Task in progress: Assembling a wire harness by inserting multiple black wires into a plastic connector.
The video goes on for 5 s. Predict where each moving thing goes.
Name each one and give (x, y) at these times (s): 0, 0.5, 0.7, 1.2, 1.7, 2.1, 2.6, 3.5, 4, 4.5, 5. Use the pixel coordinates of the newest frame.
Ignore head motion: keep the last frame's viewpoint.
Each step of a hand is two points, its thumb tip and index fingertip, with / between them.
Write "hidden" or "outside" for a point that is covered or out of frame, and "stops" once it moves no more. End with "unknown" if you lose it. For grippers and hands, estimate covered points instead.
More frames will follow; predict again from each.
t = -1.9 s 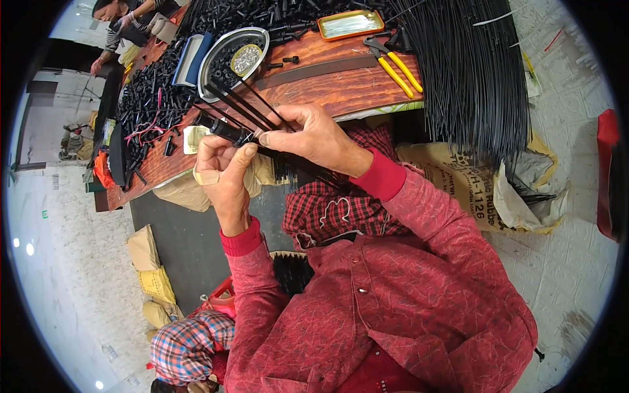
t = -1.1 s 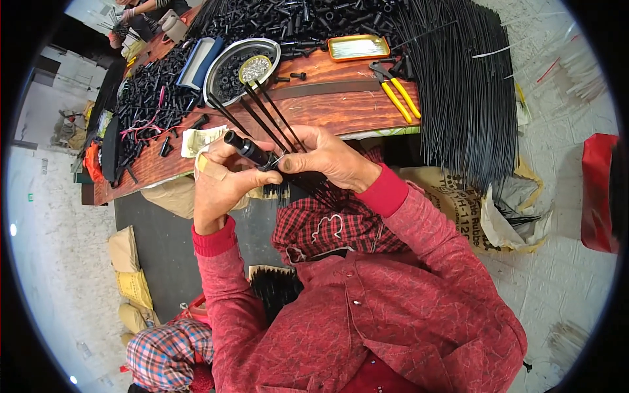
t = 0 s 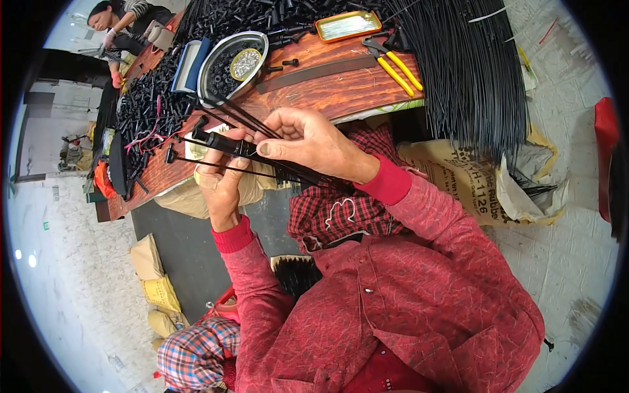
black rod bundle with plastic hub: (251, 150) (245, 154) (245, 154) (241, 163) (244, 164) (246, 160) (247, 157) (256, 157) (255, 166) (255, 170) (259, 177)
left hand: (249, 157)/(237, 130) (238, 160)/(226, 134) (236, 160)/(223, 134) (231, 170)/(220, 142) (234, 170)/(222, 142) (233, 165)/(220, 140) (238, 160)/(223, 136) (234, 157)/(221, 135) (235, 171)/(223, 144) (239, 183)/(230, 152) (243, 184)/(235, 157)
right hand: (264, 148)/(259, 142) (259, 157)/(262, 148) (258, 158)/(266, 145) (252, 169)/(261, 144) (256, 166)/(261, 152) (260, 160)/(266, 147) (262, 156)/(273, 146) (283, 160)/(287, 147) (287, 171)/(289, 159) (290, 173)/(288, 161) (297, 181)/(292, 168)

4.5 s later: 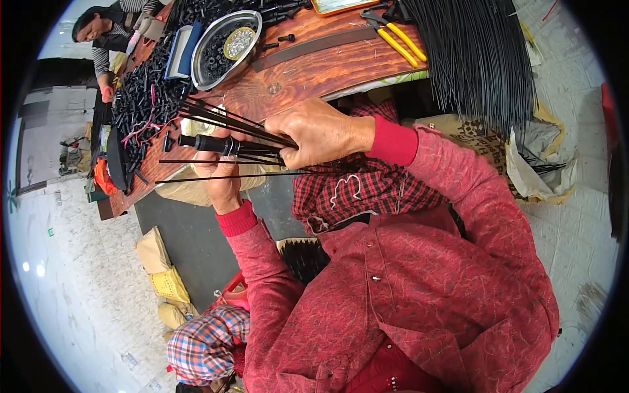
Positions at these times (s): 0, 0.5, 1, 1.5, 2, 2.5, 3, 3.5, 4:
left hand: (234, 162)/(224, 131) (239, 163)/(230, 135) (238, 146)/(225, 122) (239, 148)/(229, 124) (232, 148)/(221, 125) (238, 148)/(226, 125) (236, 152)/(223, 126) (229, 150)/(217, 132) (235, 150)/(223, 136)
right hand: (290, 150)/(286, 137) (297, 158)/(291, 144) (293, 147)/(283, 134) (269, 149)/(271, 134) (268, 141)/(277, 130) (268, 140)/(280, 128) (264, 148)/(278, 134) (265, 146)/(273, 133) (264, 151)/(270, 135)

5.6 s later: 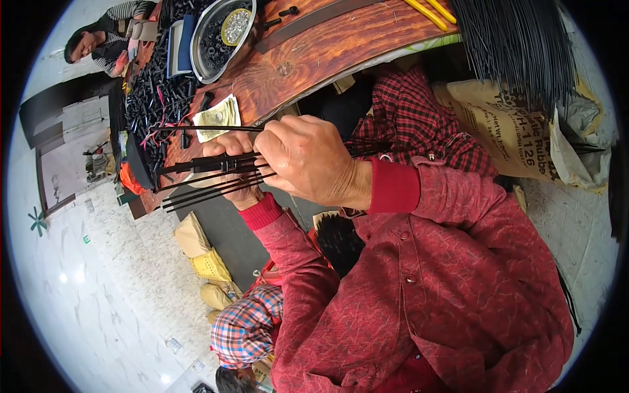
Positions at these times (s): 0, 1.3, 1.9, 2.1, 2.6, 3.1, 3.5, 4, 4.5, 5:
black rod bundle with plastic hub: (244, 162) (250, 155) (254, 158) (256, 159) (257, 153) (256, 139) stops
left hand: (221, 166)/(218, 148) (242, 161)/(224, 138) (245, 160)/(224, 133) (255, 168)/(227, 140) (248, 158)/(233, 136) (248, 146)/(232, 122) stops
right hand: (271, 171)/(272, 149) (274, 156)/(278, 138) (273, 154)/(280, 136) (274, 158)/(281, 138) (278, 154)/(282, 136) (277, 140)/(288, 126) (277, 144)/(284, 127) (276, 140)/(287, 121) (276, 141)/(285, 123) (275, 143)/(284, 126)

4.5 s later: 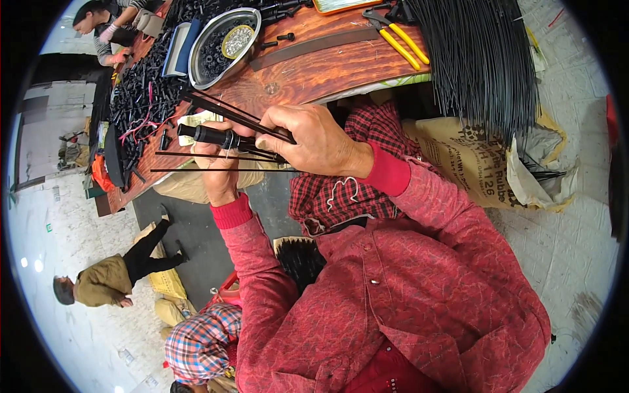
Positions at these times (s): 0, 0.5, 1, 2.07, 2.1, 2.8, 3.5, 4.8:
black rod bundle with plastic hub: (248, 144) (245, 144) (246, 151) (238, 151) (238, 151) (242, 147) (242, 154) (218, 159)
left hand: (236, 148)/(224, 125) (236, 149)/(222, 127) (238, 155)/(223, 132) (236, 161)/(219, 136) (236, 162)/(219, 137) (228, 154)/(213, 131) (232, 160)/(216, 138) (207, 165)/(191, 145)
right hand: (262, 144)/(272, 130) (260, 146)/(271, 132) (261, 150)/(272, 136) (253, 161)/(256, 131) (253, 160)/(255, 129) (267, 155)/(274, 143) (263, 144)/(259, 126) (235, 159)/(240, 146)

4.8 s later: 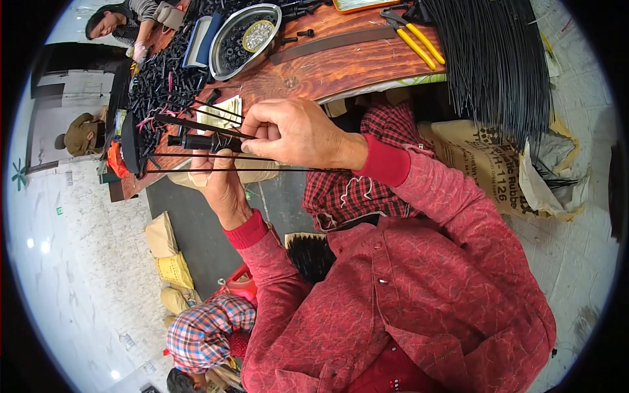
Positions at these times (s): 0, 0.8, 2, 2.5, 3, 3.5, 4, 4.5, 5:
black rod bundle with plastic hub: (234, 144) (234, 163) (245, 139) (231, 144) (235, 157) (238, 155) (241, 147) (245, 142) (246, 133)
left hand: (223, 150)/(208, 130) (224, 169)/(204, 149) (217, 141)/(198, 121) (218, 150)/(199, 128) (218, 166)/(202, 140) (225, 164)/(207, 139) (230, 157)/(213, 131) (235, 149)/(215, 124) (236, 137)/(217, 115)
right hand: (251, 145)/(256, 133) (257, 169)/(255, 154) (262, 129)/(265, 120) (253, 149)/(259, 139) (257, 162)/(267, 153) (258, 161)/(269, 149) (259, 150)/(277, 144) (255, 143)/(282, 144) (255, 120)/(266, 121)

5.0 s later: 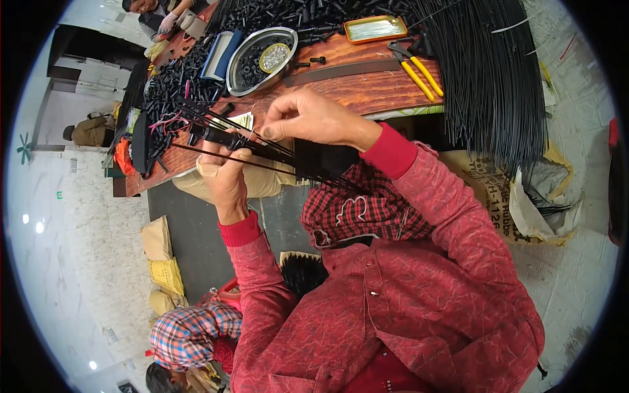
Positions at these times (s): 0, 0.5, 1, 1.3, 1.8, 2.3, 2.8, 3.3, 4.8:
black rod bundle with plastic hub: (255, 146) (259, 146) (253, 143) (229, 128) (258, 144) (255, 143) (255, 139) (255, 143) (239, 165)
left hand: (246, 149)/(230, 127) (246, 147)/(230, 125) (243, 143)/(229, 122) (246, 138)/(231, 119) (249, 138)/(229, 116) (246, 143)/(229, 123) (249, 140)/(231, 121) (248, 146)/(231, 120) (233, 168)/(225, 145)
right hand: (265, 136)/(274, 138) (256, 138)/(259, 133) (260, 137)/(267, 128) (243, 130)/(254, 117) (241, 106)/(248, 102) (272, 145)/(275, 136) (271, 146)/(278, 137) (277, 148)/(278, 137) (254, 168)/(257, 141)

